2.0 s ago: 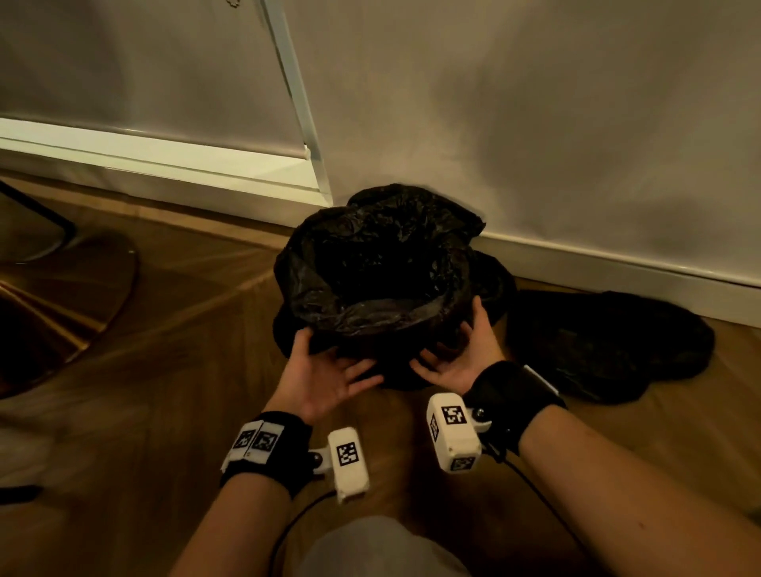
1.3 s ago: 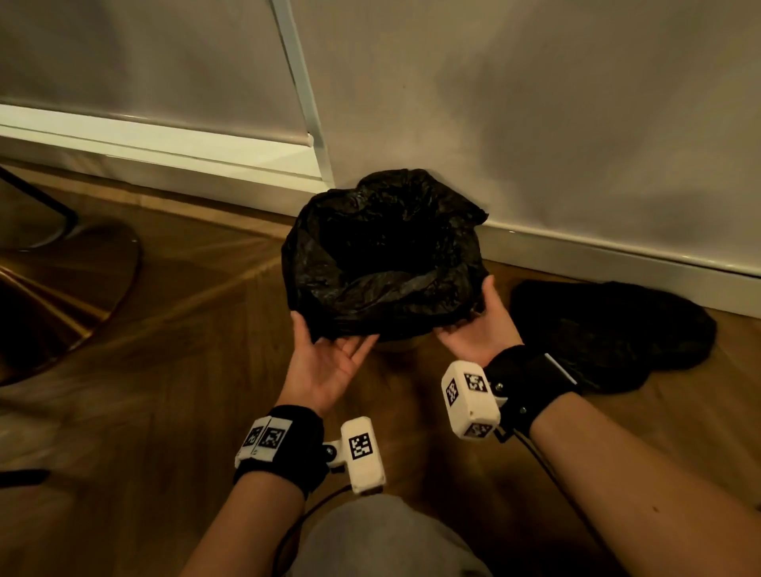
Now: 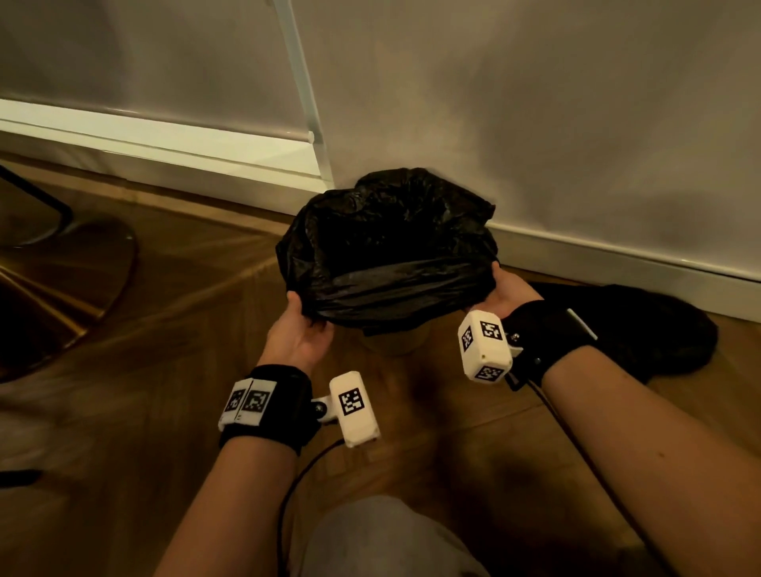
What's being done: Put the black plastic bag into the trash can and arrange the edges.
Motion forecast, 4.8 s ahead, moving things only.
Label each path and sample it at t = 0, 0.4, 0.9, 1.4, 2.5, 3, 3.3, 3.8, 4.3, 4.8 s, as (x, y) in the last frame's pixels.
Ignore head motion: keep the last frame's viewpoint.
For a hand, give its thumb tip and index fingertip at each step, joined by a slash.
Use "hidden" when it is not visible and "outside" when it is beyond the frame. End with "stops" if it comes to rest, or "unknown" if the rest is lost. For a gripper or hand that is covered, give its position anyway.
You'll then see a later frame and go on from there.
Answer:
black plastic bag: (388, 250) (393, 257) (387, 246) (385, 248) (384, 244) (374, 240) (386, 243) (377, 238) (383, 239) (376, 243)
small trash can: (394, 338) (394, 338) (394, 338) (394, 338) (394, 338) (394, 322) (406, 331) (394, 327) stops
left hand: (298, 287)/(316, 286) (335, 307)/(353, 310) (320, 300)/(332, 291) (360, 298)/(393, 311) (307, 285)/(335, 286) (330, 291)/(344, 290) (371, 306)/(380, 299) (347, 295)/(355, 291) (332, 287)/(356, 287) (322, 293)/(344, 295)
right hand: (493, 258)/(467, 275) (463, 277)/(442, 299) (468, 278)/(455, 272) (471, 272)/(457, 273) (459, 257)/(461, 287) (438, 247)/(432, 255) (437, 227)/(475, 247) (435, 266)/(450, 264) (451, 287)/(435, 287) (463, 285)/(433, 276)

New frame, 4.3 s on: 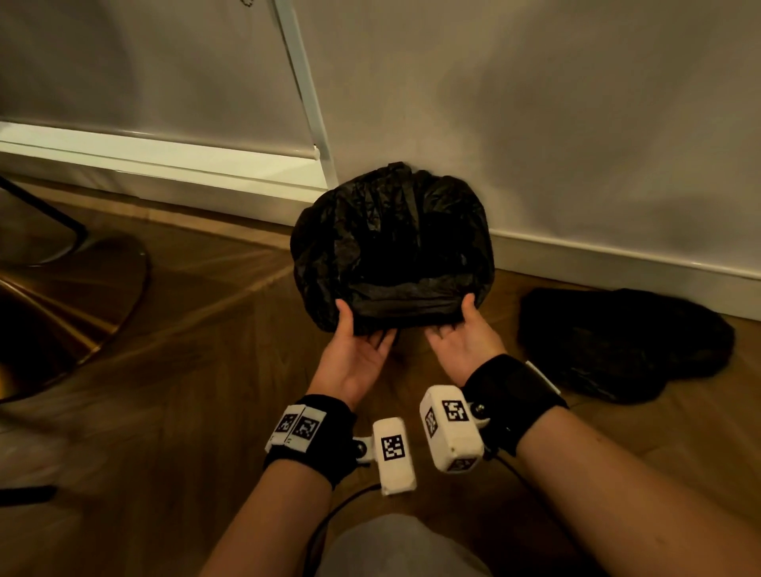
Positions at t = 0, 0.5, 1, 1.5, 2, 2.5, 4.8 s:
black plastic bag: (394, 249) (386, 253) (386, 249) (381, 247) (376, 251) (387, 262) (393, 269)
left hand: (344, 298)/(367, 297) (334, 303)/(355, 306) (338, 288)/(360, 289) (329, 298)/(349, 295) (336, 292)/(362, 294) (374, 325)/(392, 321) (278, 320)/(330, 330)
right hand: (462, 295)/(446, 296) (473, 293)/(444, 284) (486, 265)/(439, 272) (468, 288)/(454, 285) (479, 266)/(468, 262) (488, 277)/(481, 301) (485, 256)/(492, 278)

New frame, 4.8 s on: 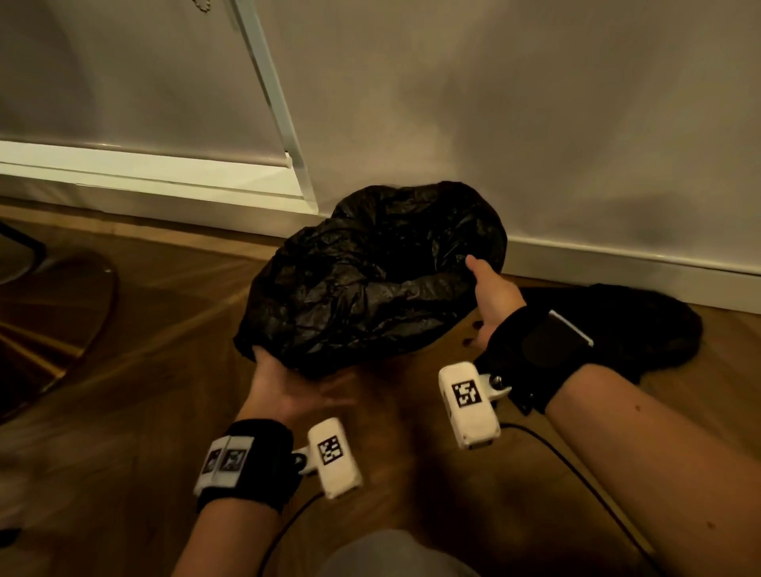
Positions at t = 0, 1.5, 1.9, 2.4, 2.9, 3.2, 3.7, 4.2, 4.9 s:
black plastic bag: (375, 276) (396, 253) (394, 254) (396, 282) (388, 294) (404, 319) (410, 349) (420, 353) (420, 387)
left hand: (257, 333)/(312, 340) (356, 292)/(370, 288) (357, 280)/(374, 301) (349, 271)/(363, 275) (313, 291)/(352, 305) (331, 287)/(346, 293) (343, 292)/(355, 310) (341, 317)/(324, 296) (349, 309)/(364, 320)
right hand: (466, 260)/(474, 282) (459, 300)/(439, 289) (518, 255)/(524, 242) (466, 333)/(464, 312) (455, 253)/(452, 244) (494, 317)/(478, 313) (462, 279)/(447, 314) (453, 255)/(443, 284) (444, 300)/(430, 300)

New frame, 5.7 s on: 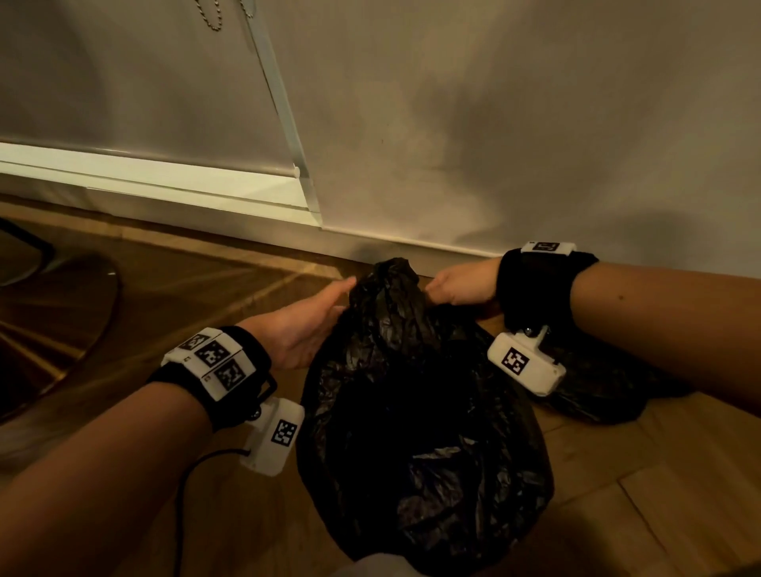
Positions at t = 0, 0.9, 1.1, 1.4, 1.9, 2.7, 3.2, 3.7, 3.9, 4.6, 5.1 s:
black plastic bag: (421, 422) (425, 422) (425, 423) (426, 432) (425, 432) (428, 437) (428, 442) (414, 409) (410, 404) (406, 385) (397, 378)
left hand: (363, 287)/(386, 318) (392, 323)/(402, 333) (380, 322)/(391, 342) (381, 326)/(395, 345) (389, 331)/(394, 355) (401, 323)/(409, 345) (389, 343)/(395, 362) (350, 330)/(363, 313) (345, 318)/(354, 295) (327, 321)/(322, 285) (350, 368)/(331, 299)
right hand: (420, 312)/(420, 324) (430, 314)/(427, 324) (419, 299)/(401, 264) (395, 324)/(396, 340) (398, 318)/(385, 304) (395, 324)/(416, 354) (413, 356)/(396, 343) (407, 313)/(394, 293) (421, 302)/(409, 295) (428, 350)/(434, 265) (379, 375)/(382, 373)

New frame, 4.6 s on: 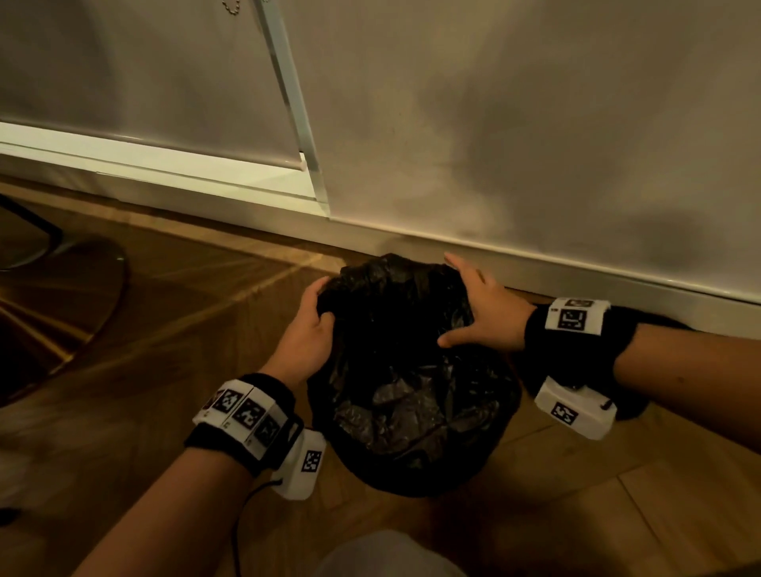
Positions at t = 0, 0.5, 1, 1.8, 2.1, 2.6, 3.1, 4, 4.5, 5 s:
black plastic bag: (411, 375) (403, 367) (396, 358) (403, 357) (403, 351) (403, 348) (396, 344) (400, 352) (396, 345) (396, 345)
left hand: (335, 310)/(331, 274) (358, 355)/(341, 288) (415, 456)/(415, 404) (369, 381)/(381, 343) (374, 373)/(380, 320) (397, 354)/(390, 325) (302, 315)/(292, 290) (362, 257)/(364, 248) (292, 293)/(296, 276) (283, 407)/(331, 426)
right hand: (435, 340)/(443, 257) (386, 363)/(388, 362) (477, 463)/(451, 395) (440, 385)/(419, 358) (432, 373)/(421, 340) (406, 370)/(400, 330) (423, 269)/(411, 249) (382, 263)/(377, 257) (441, 244)/(443, 240) (505, 371)/(480, 405)

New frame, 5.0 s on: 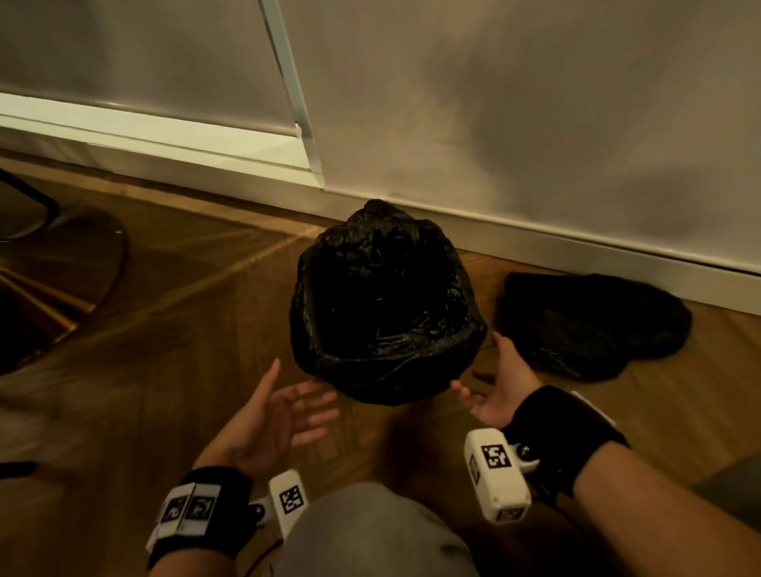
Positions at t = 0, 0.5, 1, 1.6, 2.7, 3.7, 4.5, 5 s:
left hand: (279, 362)/(325, 381) (315, 352)/(334, 357) (305, 354)/(333, 349) (294, 297)/(327, 303) (307, 247)/(326, 257) (356, 234)/(353, 264) (355, 246)/(369, 241) (373, 274)/(378, 269)
right hand: (488, 329)/(465, 362) (470, 329)/(458, 331) (471, 338)/(449, 332) (469, 279)/(449, 296) (423, 235)/(420, 251) (389, 243)/(401, 259) (380, 220)/(376, 255) (389, 263)/(396, 273)

